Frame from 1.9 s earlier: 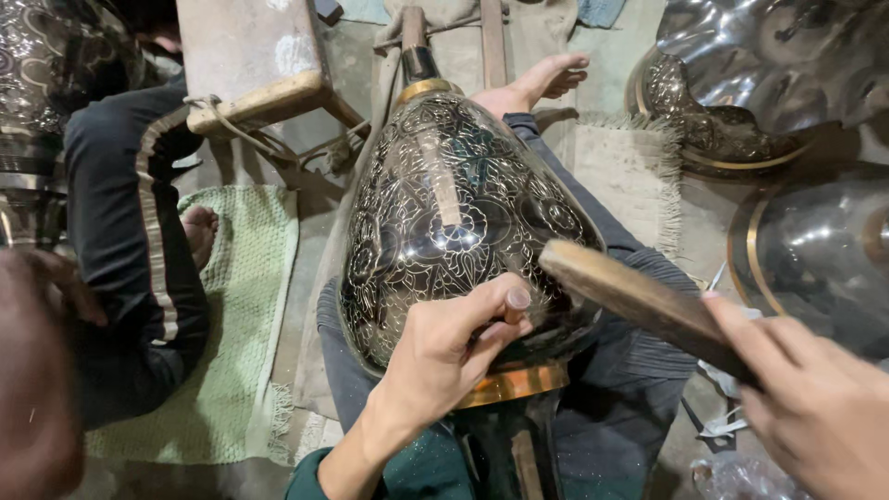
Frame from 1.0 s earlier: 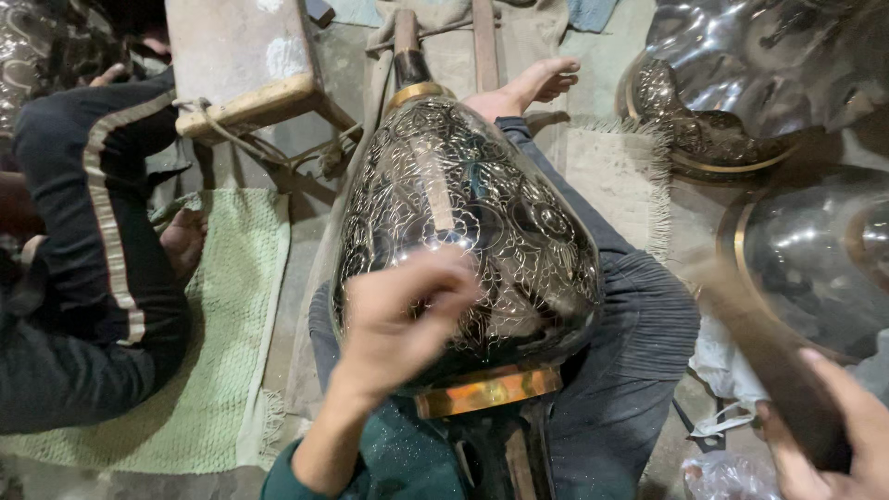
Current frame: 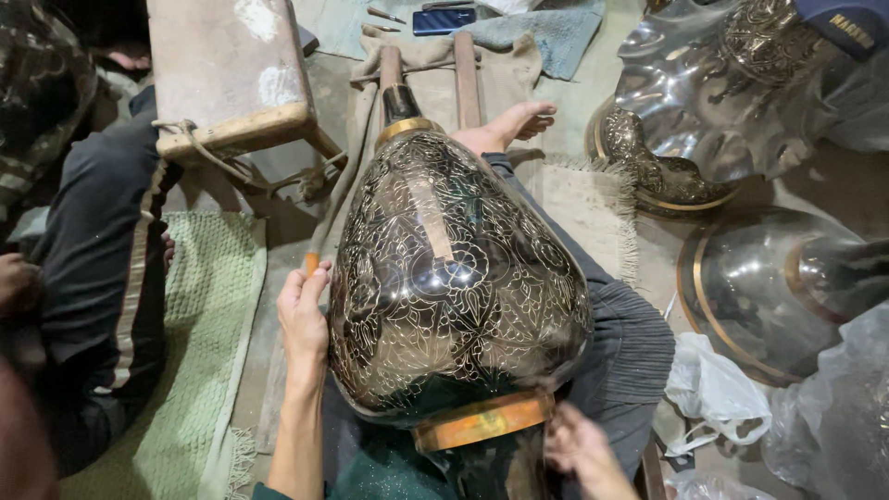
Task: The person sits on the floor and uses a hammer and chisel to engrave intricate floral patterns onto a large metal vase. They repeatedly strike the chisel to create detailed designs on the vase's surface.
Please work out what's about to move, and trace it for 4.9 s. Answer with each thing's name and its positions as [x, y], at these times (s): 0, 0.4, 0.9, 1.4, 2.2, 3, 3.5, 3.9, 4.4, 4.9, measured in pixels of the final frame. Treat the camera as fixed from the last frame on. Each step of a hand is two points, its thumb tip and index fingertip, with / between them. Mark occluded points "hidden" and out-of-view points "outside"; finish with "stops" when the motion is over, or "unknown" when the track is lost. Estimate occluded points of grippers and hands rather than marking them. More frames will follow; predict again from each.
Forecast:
orange-handled chisel: [311, 264] [315, 270] [315, 301] [303, 305] [481, 301] [537, 294] [554, 314] [572, 341] [585, 394] [590, 373]
wooden mallet stick: [653, 472] [653, 472] [653, 472] [653, 472] [763, 422] [763, 299] [761, 337] [762, 407] [700, 493] [622, 448]
left hand: [319, 269]/[327, 272] [327, 271]/[333, 287] [317, 305]/[345, 298] [310, 312]/[310, 303] [505, 336]/[501, 288] [539, 329]/[547, 265] [545, 347]/[567, 293] [559, 371]/[594, 324] [550, 410]/[618, 392] [554, 399]/[624, 373]
right hand: [588, 419]/[592, 392] [521, 457]/[522, 421] outside/[522, 425] [691, 477]/[714, 464] [650, 454]/[662, 442] [711, 368]/[737, 332] [742, 400]/[747, 348] [715, 451]/[744, 424] [647, 485]/[665, 462] [624, 485]/[643, 458]

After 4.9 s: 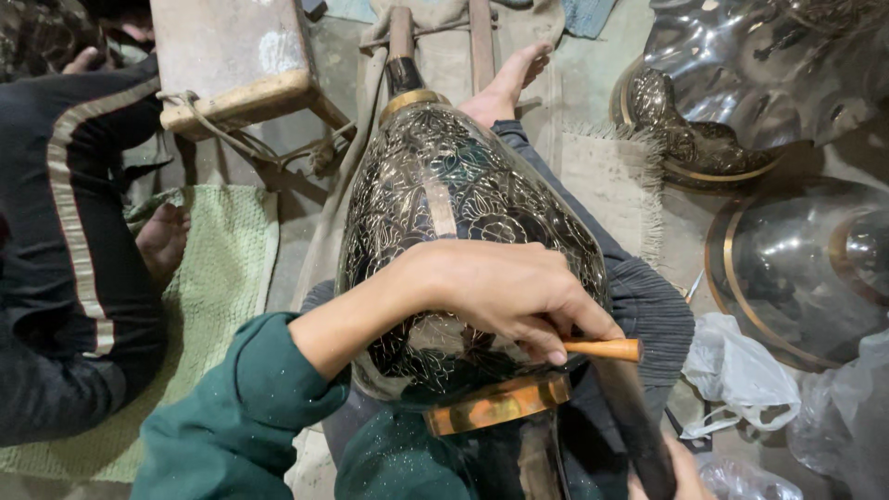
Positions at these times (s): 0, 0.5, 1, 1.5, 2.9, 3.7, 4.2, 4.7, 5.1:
orange-handled chisel: [597, 349] [592, 358] [556, 288] [550, 263] [593, 333] [592, 374] [586, 333] [575, 341] [575, 327]
wooden mallet stick: [635, 424] [710, 457] [771, 301] [691, 310] [657, 400] [666, 475] [777, 408] [696, 408] [782, 363]
left hand: [558, 375]/[635, 349] [553, 372]/[623, 353] [543, 327]/[562, 271] [547, 298]/[555, 239] [567, 360]/[626, 327] [548, 384]/[617, 373] [559, 356]/[602, 318] [549, 365]/[592, 329] [550, 362]/[590, 318]
right hand: [637, 459]/[658, 433] [656, 464]/[671, 431] [741, 387]/[772, 355] [743, 385]/[733, 314] [638, 449]/[663, 401] [639, 458]/[669, 439] [704, 440]/[726, 440] [707, 461]/[721, 424] [718, 443]/[747, 404]

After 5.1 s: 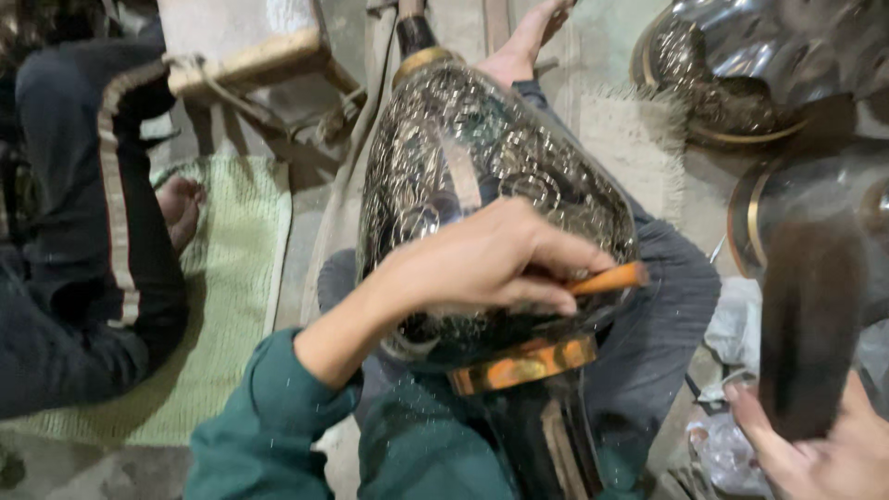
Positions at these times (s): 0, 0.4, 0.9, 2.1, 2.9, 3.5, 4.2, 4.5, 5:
orange-handled chisel: [603, 281] [598, 298] [576, 240] [526, 250] [544, 239] [594, 261] [618, 293] [612, 249] [566, 247]
wooden mallet stick: [808, 326] [812, 353] [710, 339] [697, 255] [703, 273] [741, 295] [765, 394] [685, 367] [778, 284]
left hand: [577, 316]/[618, 272] [569, 329]/[616, 289] [565, 277]/[594, 203] [545, 263]/[533, 219] [549, 263]/[553, 209] [584, 290]/[613, 249] [585, 313]/[623, 285] [598, 287]/[642, 250] [559, 267]/[580, 215]
right hand: [738, 408]/[770, 369] [715, 409]/[755, 386] [676, 409]/[723, 346] [815, 322]/[804, 217] [793, 341]/[770, 251] [800, 372]/[837, 289] [703, 419]/[761, 383] [679, 418]/[727, 371] [799, 361]/[810, 260]

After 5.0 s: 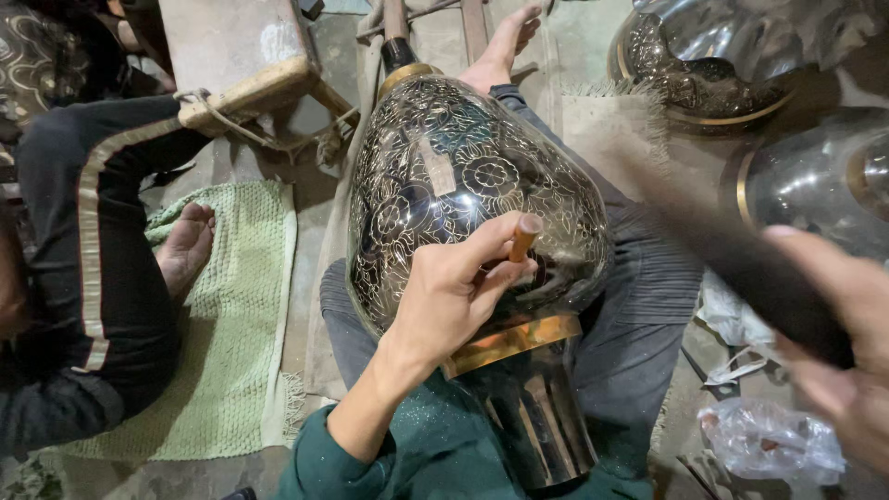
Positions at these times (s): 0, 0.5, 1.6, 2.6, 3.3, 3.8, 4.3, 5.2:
orange-handled chisel: [521, 244] [498, 265] [569, 286] [524, 231] [489, 258] [470, 276] [452, 294] [489, 251]
wooden mallet stick: [743, 264] [653, 265] [680, 346] [739, 235] [633, 244] [582, 279] [607, 249] [633, 223]
left hand: [519, 264]/[528, 212] [510, 273]/[499, 248] [540, 311]/[598, 272] [520, 262]/[533, 201] [508, 264]/[489, 234] [479, 297]/[474, 287] [487, 280]/[459, 279] [507, 263]/[494, 248]
right hand: [775, 340]/[768, 237] [790, 323]/[771, 252] [685, 386]/[737, 356] [752, 323]/[736, 255] [761, 257]/[723, 201] [744, 285]/[713, 215] [750, 272]/[678, 204] [754, 250]/[721, 187]

